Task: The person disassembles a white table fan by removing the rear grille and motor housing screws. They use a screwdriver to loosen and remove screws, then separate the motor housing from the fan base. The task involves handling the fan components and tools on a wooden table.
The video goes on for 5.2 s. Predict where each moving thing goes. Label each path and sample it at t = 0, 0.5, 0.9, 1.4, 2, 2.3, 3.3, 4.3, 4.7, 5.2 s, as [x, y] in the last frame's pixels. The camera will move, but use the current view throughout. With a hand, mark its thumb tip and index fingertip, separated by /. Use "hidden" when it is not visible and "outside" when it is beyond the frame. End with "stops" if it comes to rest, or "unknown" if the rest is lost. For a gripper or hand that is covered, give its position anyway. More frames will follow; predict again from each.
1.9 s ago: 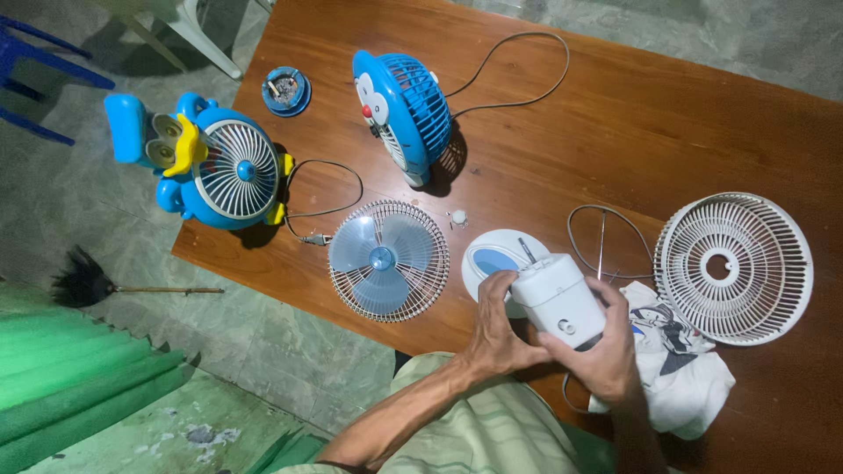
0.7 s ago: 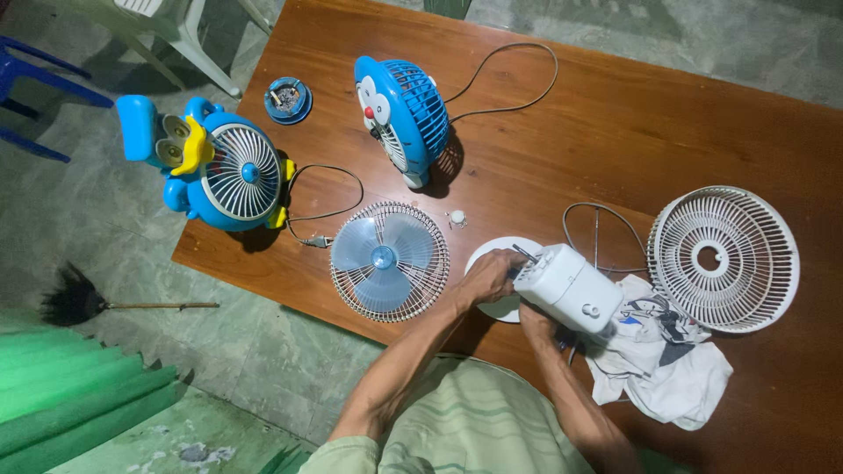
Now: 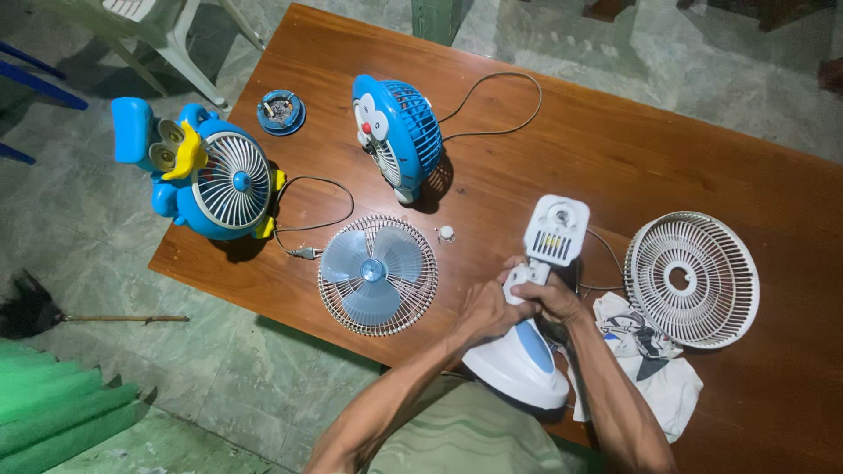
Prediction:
white table fan body with motor housing and base: [533, 303] [523, 305] [524, 304] [524, 306] [517, 308] [514, 310] [516, 322] stops
left hand: [537, 306]/[515, 287] [536, 304]/[516, 288] [540, 297]/[514, 281] [542, 292]/[521, 294] [518, 225]/[509, 241] [507, 211]/[519, 244] [475, 244]/[470, 244] [463, 244]/[462, 244] [476, 238]/[475, 245] [519, 269]/[521, 278]
right hand: [516, 290]/[508, 265] [512, 298]/[495, 279] [515, 292]/[497, 275] [518, 281]/[501, 264] [554, 254]/[536, 262] [541, 257]/[534, 265] [566, 254]/[575, 250] [533, 278]/[535, 277] [533, 277]/[533, 275] [527, 267]/[530, 260]

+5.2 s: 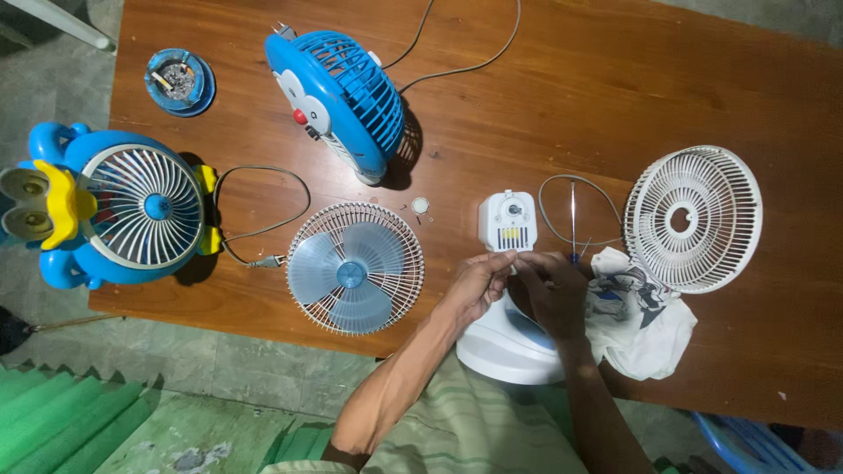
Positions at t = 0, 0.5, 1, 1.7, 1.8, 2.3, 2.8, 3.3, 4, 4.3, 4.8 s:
left hand: [510, 254]/[512, 263] [520, 248]/[524, 256] [512, 247]/[521, 254] [504, 247]/[510, 251] [505, 246]/[510, 251] [503, 250]/[505, 248] [505, 251]/[503, 243] [514, 251]/[511, 234] [498, 249]/[495, 233] stops
right hand: [521, 265]/[523, 255] [533, 258]/[533, 250] [534, 222]/[539, 217] [548, 227]/[538, 215] [547, 229]/[537, 215] [540, 226]/[531, 215] [544, 229]/[534, 214] [544, 230]/[530, 214] [522, 231]/[525, 212] [545, 223]/[539, 208] [542, 223]/[530, 213]

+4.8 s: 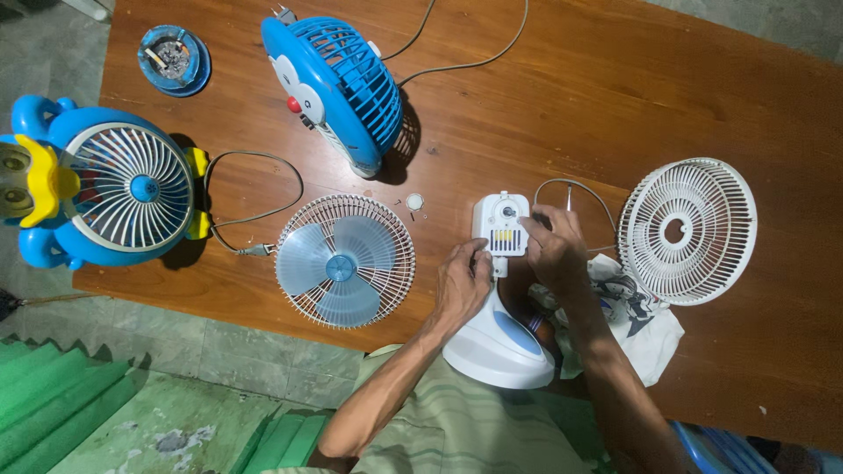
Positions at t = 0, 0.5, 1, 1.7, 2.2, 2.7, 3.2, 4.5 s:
right hand: [535, 231]/[523, 220] [529, 239]/[522, 221] [536, 239]/[525, 221] [523, 235]/[522, 221] [545, 239]/[535, 220] [536, 238]/[524, 220] [540, 239]/[529, 221] [518, 239]/[521, 219]

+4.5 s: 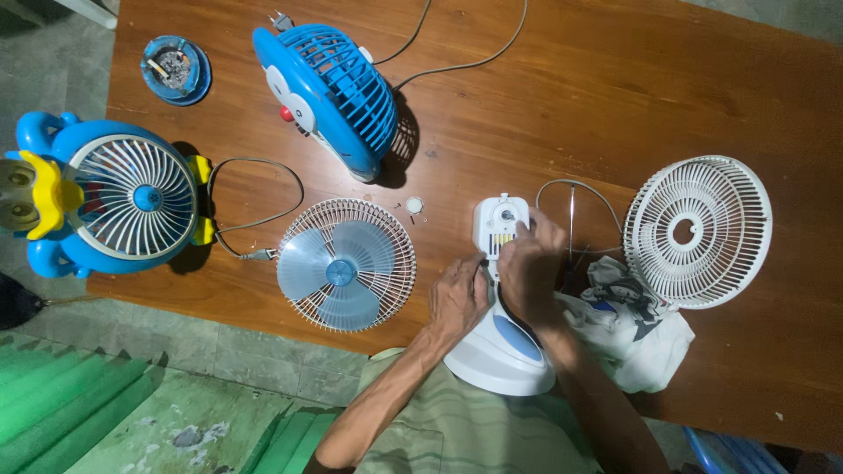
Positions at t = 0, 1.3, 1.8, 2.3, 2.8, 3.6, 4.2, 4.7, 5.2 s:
left hand: [479, 274]/[480, 253] [475, 269]/[476, 250] [473, 269]/[475, 251] [472, 269]/[473, 251] [470, 269]/[471, 252] [465, 266]/[466, 249] [464, 267]/[465, 250] [458, 265]/[462, 250] [442, 246]/[436, 237]
right hand: [516, 245]/[519, 224] [516, 236]/[523, 223] [527, 235]/[516, 226] [514, 236]/[511, 225] [528, 235]/[516, 228] [536, 236]/[529, 222] [525, 241]/[516, 226] [531, 241]/[520, 228] [522, 248]/[520, 233]

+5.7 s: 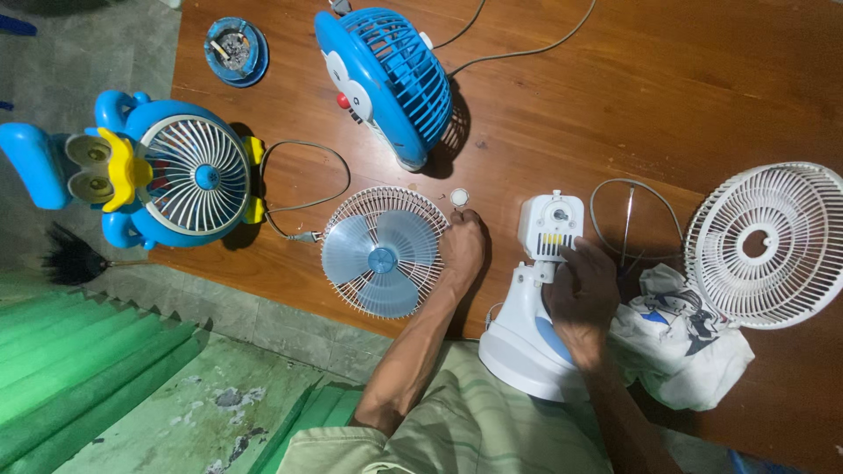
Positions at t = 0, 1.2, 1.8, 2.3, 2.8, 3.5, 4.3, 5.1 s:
white table fan body with motor housing and base: [533, 298] [531, 307] [539, 308] [557, 308] [561, 315] [549, 307] [528, 308] [479, 334]
left hand: [474, 224]/[468, 220] [549, 252]/[533, 245] [574, 275]/[513, 232] [577, 294]/[531, 240] [597, 288]/[547, 224] [551, 262]/[507, 227] [499, 240]/[504, 219] [438, 259]/[458, 248]
right hand: [565, 269]/[565, 253] [572, 252]/[552, 241] [583, 247]/[555, 237] [590, 242]/[558, 234] [583, 232]/[553, 217] [570, 238]/[530, 242] [561, 266]/[542, 249] [509, 323]/[514, 277]

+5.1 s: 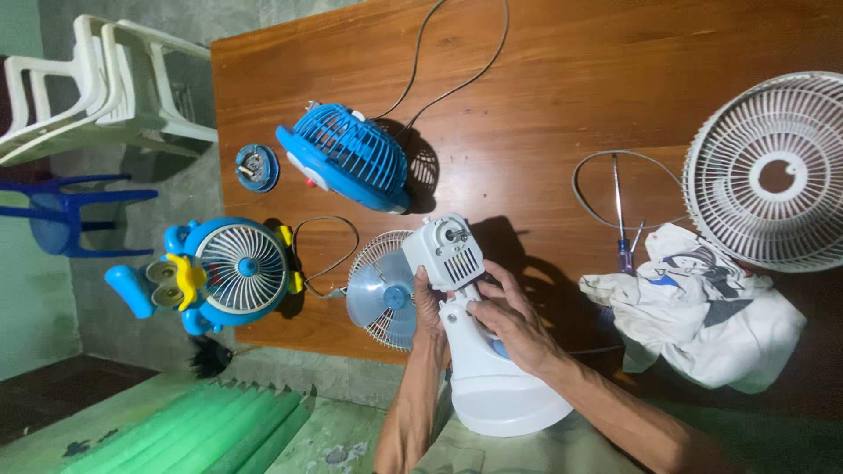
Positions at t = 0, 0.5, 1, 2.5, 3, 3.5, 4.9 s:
white table fan body with motor housing and base: [472, 327] [461, 335] [443, 344] [471, 327] [472, 332] [469, 333] [479, 330]
left hand: [420, 270]/[444, 256] [409, 278]/[435, 262] [393, 292]/[408, 279] [434, 270]/[439, 252] [438, 272]/[444, 251] [437, 273]/[444, 252] [449, 267]/[469, 250]
right hand: [476, 306]/[484, 265] [493, 276]/[486, 262] [473, 239]/[470, 229] [462, 246]/[463, 242] [467, 252]/[467, 246] [465, 259]/[465, 250] [471, 268]/[467, 249]

